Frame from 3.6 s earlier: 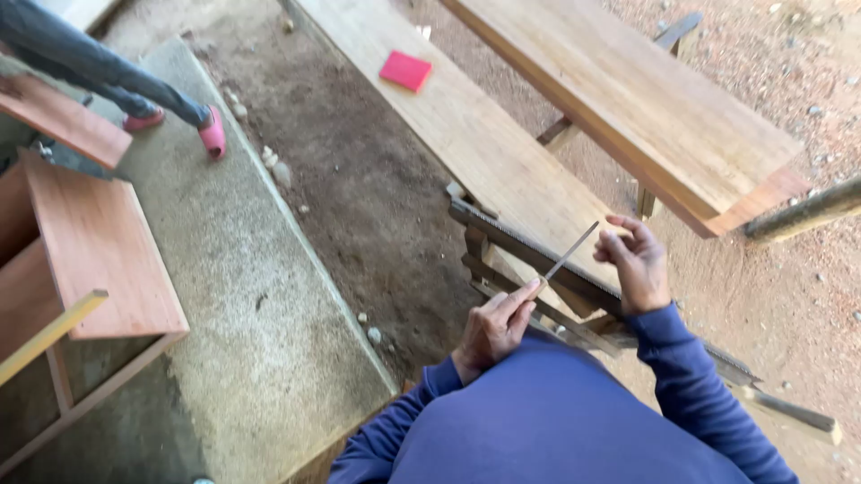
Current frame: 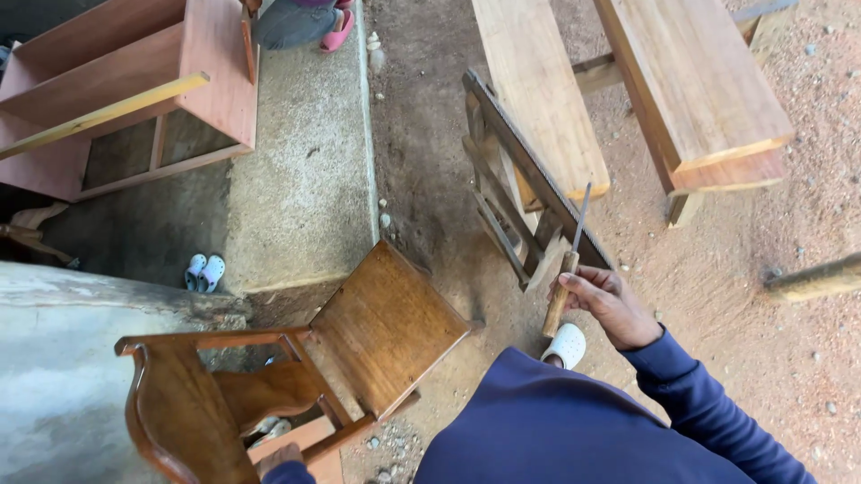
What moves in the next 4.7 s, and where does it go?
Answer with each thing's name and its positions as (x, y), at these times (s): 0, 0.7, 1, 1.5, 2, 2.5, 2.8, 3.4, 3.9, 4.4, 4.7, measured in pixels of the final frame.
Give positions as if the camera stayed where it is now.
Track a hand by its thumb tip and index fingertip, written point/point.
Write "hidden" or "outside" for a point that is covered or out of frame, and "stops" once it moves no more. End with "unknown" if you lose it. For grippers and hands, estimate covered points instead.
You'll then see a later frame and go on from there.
metal file with wooden handle: (572, 255) (531, 330) (516, 329) (556, 354) (518, 407) (571, 399) (569, 384) (504, 391) (495, 445) (446, 403) (412, 400)
varnished brown wooden chair: (316, 366) (323, 379) (330, 378) (328, 375) (334, 379) (333, 388) (334, 409) (311, 430) (289, 417) (275, 422) (270, 421)
left hand: (296, 460)/(297, 457) (296, 444)/(299, 446) (326, 455)/(312, 453) (331, 413)/(328, 411) (316, 381)/(303, 366) (313, 386)/(295, 375) (297, 420)/(279, 415) outside (186, 463)/(177, 442) (154, 415)/(155, 395) (184, 406)/(187, 388)
right hand: (568, 281)/(556, 286) (525, 355)/(519, 361) (515, 357)/(511, 363) (544, 380)/(532, 385) (502, 429)/(489, 429) (553, 421)/(538, 420) (555, 406)/(540, 410) (492, 420)/(482, 424) (475, 465)/(462, 464) (432, 426)/(424, 424) (397, 426)/(393, 424)

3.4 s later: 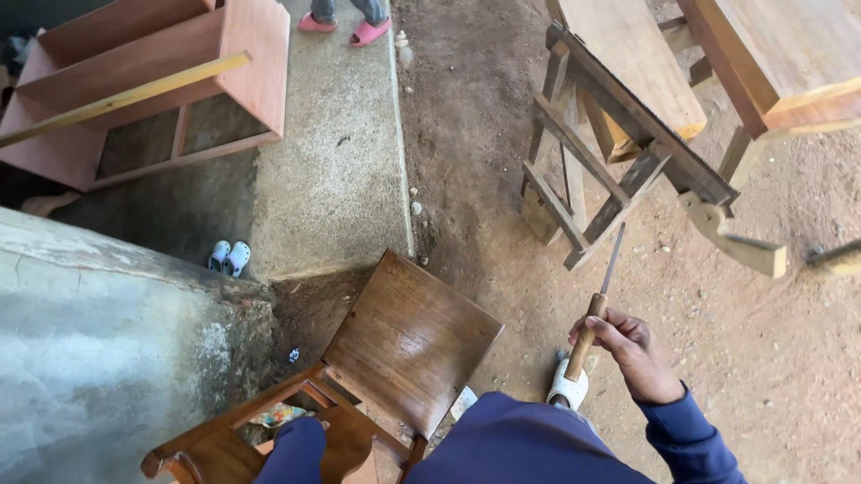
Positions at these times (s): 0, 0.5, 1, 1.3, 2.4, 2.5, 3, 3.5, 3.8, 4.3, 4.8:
metal file with wooden handle: (601, 296) (598, 347) (542, 314) (505, 316) (632, 169) (632, 149) (595, 85) (552, 75) (556, 81) (572, 89) (567, 96)
varnished brown wooden chair: (363, 401) (336, 384) (318, 390) (313, 390) (305, 292) stops
left hand: (326, 479)/(303, 469) (249, 423)/(236, 405) (219, 372)/(217, 355) (245, 367)/(245, 353) (517, 292)/(562, 284) (508, 228)/(555, 223) (455, 81)/(480, 73) (540, 107)/(539, 74) (547, 92)/(538, 100) (557, 84)/(557, 72) (544, 97)/(552, 89)
right hand: (592, 323)/(579, 333) (579, 368)/(561, 372) (529, 336)/(518, 339) (492, 340)/(484, 343) (610, 199)/(599, 202) (606, 177)/(595, 181) (565, 110)/(556, 117) (538, 100)/(533, 107) (651, 11)/(644, 21) (619, 56)/(615, 68) (620, 65)/(621, 72)

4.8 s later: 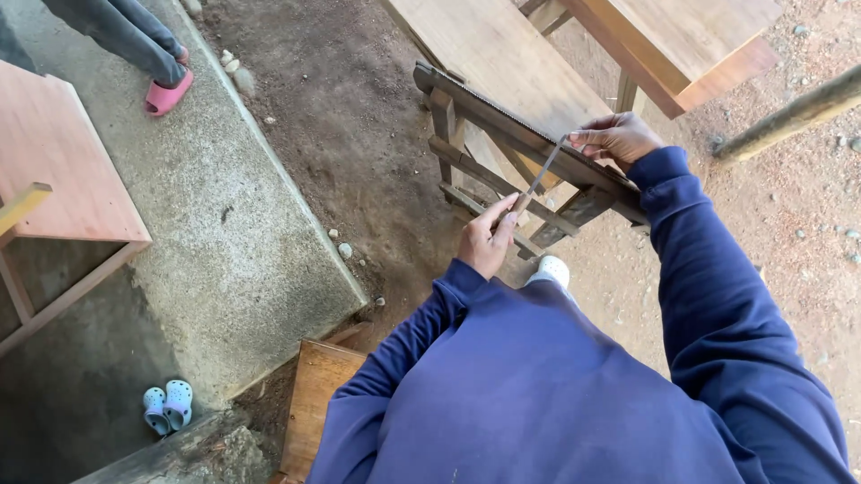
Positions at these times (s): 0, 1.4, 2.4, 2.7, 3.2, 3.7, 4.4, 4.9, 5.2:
metal file with wooden handle: (530, 190) (530, 194) (529, 199) (528, 195) (519, 192) (521, 195) (547, 158) (524, 190) (518, 194)
left hand: (514, 215)/(515, 195) (518, 218)/(513, 204) (518, 221)/(517, 204) (517, 221)/(516, 206) (507, 212)/(505, 196) (509, 215)/(506, 199) (534, 177)/(531, 162) (513, 206)/(512, 189) (507, 214)/(505, 196)
right hand: (575, 136)/(574, 136) (562, 136)/(562, 137) (563, 141)/(563, 146) (562, 137)/(560, 141) (553, 135)/(552, 138) (552, 140)/(553, 145) (577, 105)/(577, 113) (556, 137)/(560, 141) (550, 144)/(552, 148)

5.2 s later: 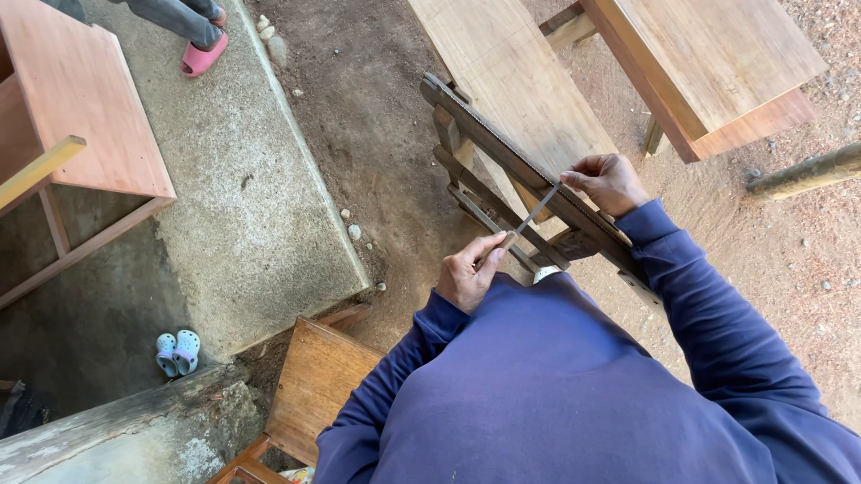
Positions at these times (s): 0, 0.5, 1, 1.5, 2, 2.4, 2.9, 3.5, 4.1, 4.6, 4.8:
metal file with wooden handle: (521, 227) (551, 194) (524, 224) (522, 227) (542, 198) (536, 192) (517, 225) (519, 233) stops
left hand: (501, 250)/(503, 232) (531, 218)/(533, 202) (507, 244)/(507, 225) (504, 250)/(504, 231) (525, 220)/(524, 203) (519, 214)/(522, 196) (502, 246)/(503, 227) (501, 254)/(502, 235) (506, 257)/(504, 237) (508, 259)/(507, 256) (508, 255)/(508, 250)
right hand: (564, 178)/(567, 181) (595, 143)/(596, 146) (567, 167)/(570, 171) (562, 175)/(565, 178) (583, 145)/(586, 148) (583, 135)/(583, 141) (560, 171)/(562, 174) (561, 179)/(562, 182) stops

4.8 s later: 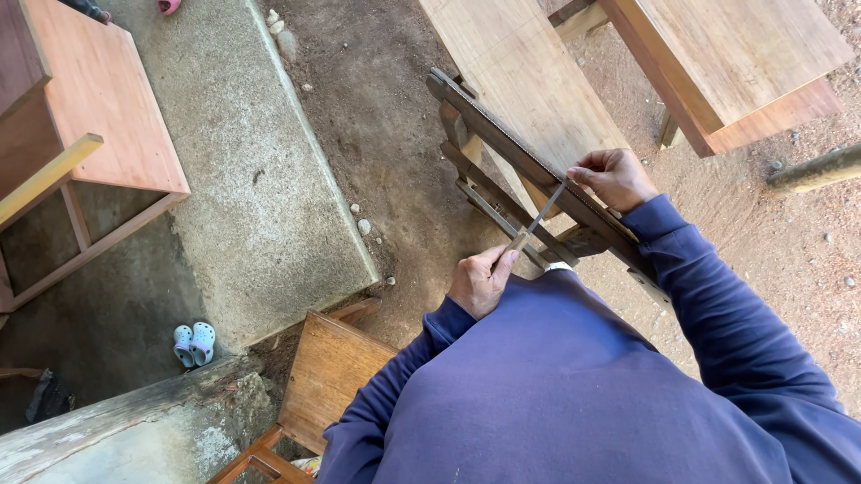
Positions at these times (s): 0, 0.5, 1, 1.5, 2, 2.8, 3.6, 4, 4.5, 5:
metal file with wooden handle: (530, 229) (555, 189) (527, 220) (548, 199) (534, 208) (526, 231) (558, 190) (540, 215) (532, 224) (533, 228)
left hand: (515, 252)/(515, 247) (539, 208)/(539, 210) (511, 241)/(512, 243) (530, 223)/(531, 229) (518, 227)/(518, 226) (509, 254)/(509, 252) (541, 215)/(541, 221) (526, 236)/(524, 236) (519, 246)/(518, 247) (520, 249)/(519, 248)
right hand: (570, 173)/(572, 178) (596, 127)/(598, 133) (569, 162)/(572, 166) (588, 143)/(590, 145) (580, 148)/(584, 151) (569, 175)/(572, 180) (602, 130)/(603, 132) (585, 156)/(588, 160) (575, 165)/(579, 169) (575, 168)/(580, 172)

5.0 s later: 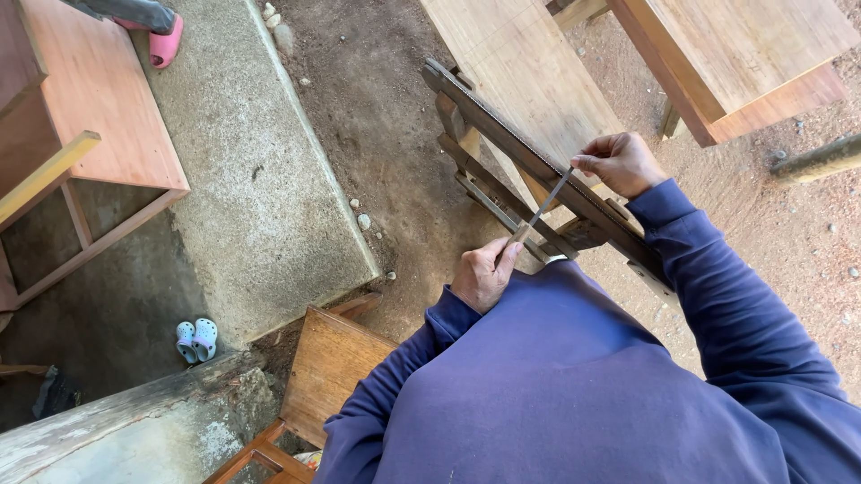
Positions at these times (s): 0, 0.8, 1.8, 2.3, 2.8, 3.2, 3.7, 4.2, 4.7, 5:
metal file with wooden handle: (531, 223) (527, 226) (527, 222) (556, 189) (528, 220) (526, 223) (561, 181) (526, 218) (526, 221) (544, 200)
left hand: (518, 244)/(517, 243) (514, 248)/(513, 247) (513, 242)/(514, 241) (539, 211)/(536, 215) (512, 242)/(513, 240) (509, 248)/(505, 254) (544, 204)/(543, 208) (510, 238)/(509, 240) (510, 243)/(510, 244) (527, 223)/(526, 225)
right hand: (573, 162)/(578, 166) (569, 165)/(572, 171) (572, 163)/(574, 169) (600, 129)/(601, 133) (573, 161)/(575, 165) (570, 169)/(571, 174) (605, 122)/(606, 126) (572, 158)/(575, 163) (572, 165)/(574, 170) (591, 145)/(591, 149)

